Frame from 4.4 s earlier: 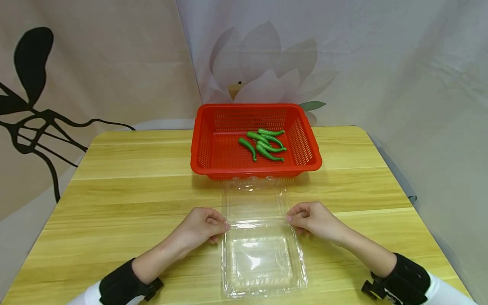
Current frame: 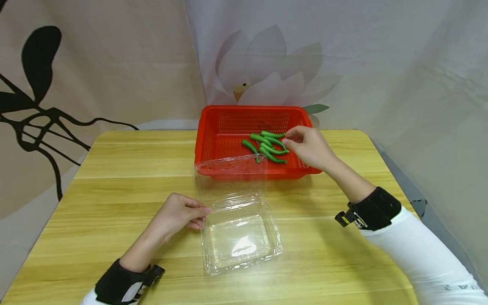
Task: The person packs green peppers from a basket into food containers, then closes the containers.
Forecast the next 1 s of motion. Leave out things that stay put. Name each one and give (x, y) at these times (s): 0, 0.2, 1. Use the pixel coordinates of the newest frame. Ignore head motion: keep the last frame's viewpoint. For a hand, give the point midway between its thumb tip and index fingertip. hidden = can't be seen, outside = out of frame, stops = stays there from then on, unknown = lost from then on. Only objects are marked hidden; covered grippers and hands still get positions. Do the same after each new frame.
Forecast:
right hand: (281, 141) (279, 137) (264, 139)

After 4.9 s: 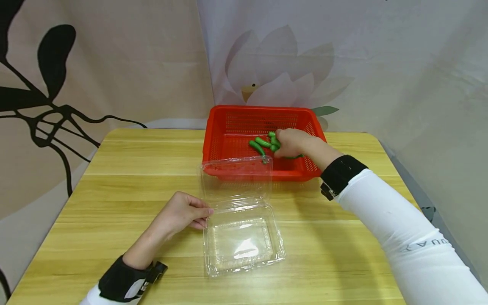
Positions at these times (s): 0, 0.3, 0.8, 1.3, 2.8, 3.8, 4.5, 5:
pair of green peppers: (279, 147) (281, 143) (284, 138) (285, 134) (270, 159) (244, 207) (240, 225) (239, 237)
right hand: (274, 150) (276, 144) (278, 140) (278, 137) (263, 163) (238, 210) (235, 229) (237, 239)

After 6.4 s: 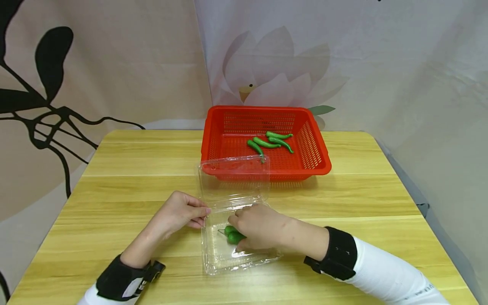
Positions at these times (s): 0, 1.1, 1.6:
right hand: (235, 239) (248, 154) (258, 122)

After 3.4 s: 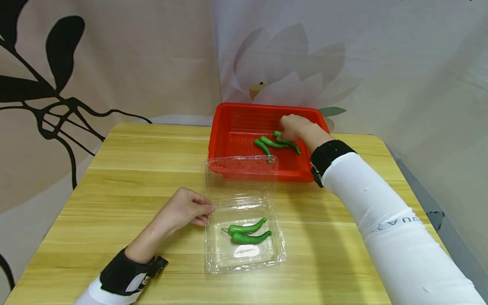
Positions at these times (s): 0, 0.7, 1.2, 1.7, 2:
curved green pepper: (291, 143) (290, 150) (293, 141) (293, 133) (293, 126)
right hand: (279, 138) (284, 148) (287, 142) (289, 133) (286, 125)

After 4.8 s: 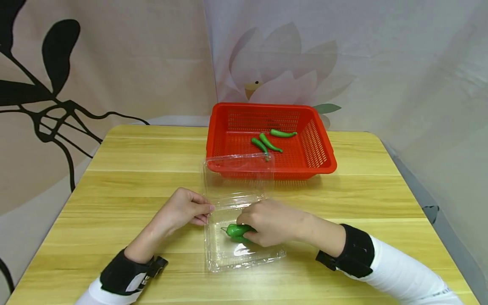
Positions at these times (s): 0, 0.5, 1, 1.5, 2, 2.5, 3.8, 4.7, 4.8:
right hand: (244, 233) (248, 231) (249, 230) (246, 225) (240, 193) (248, 137) (259, 137) (256, 152) (255, 152)

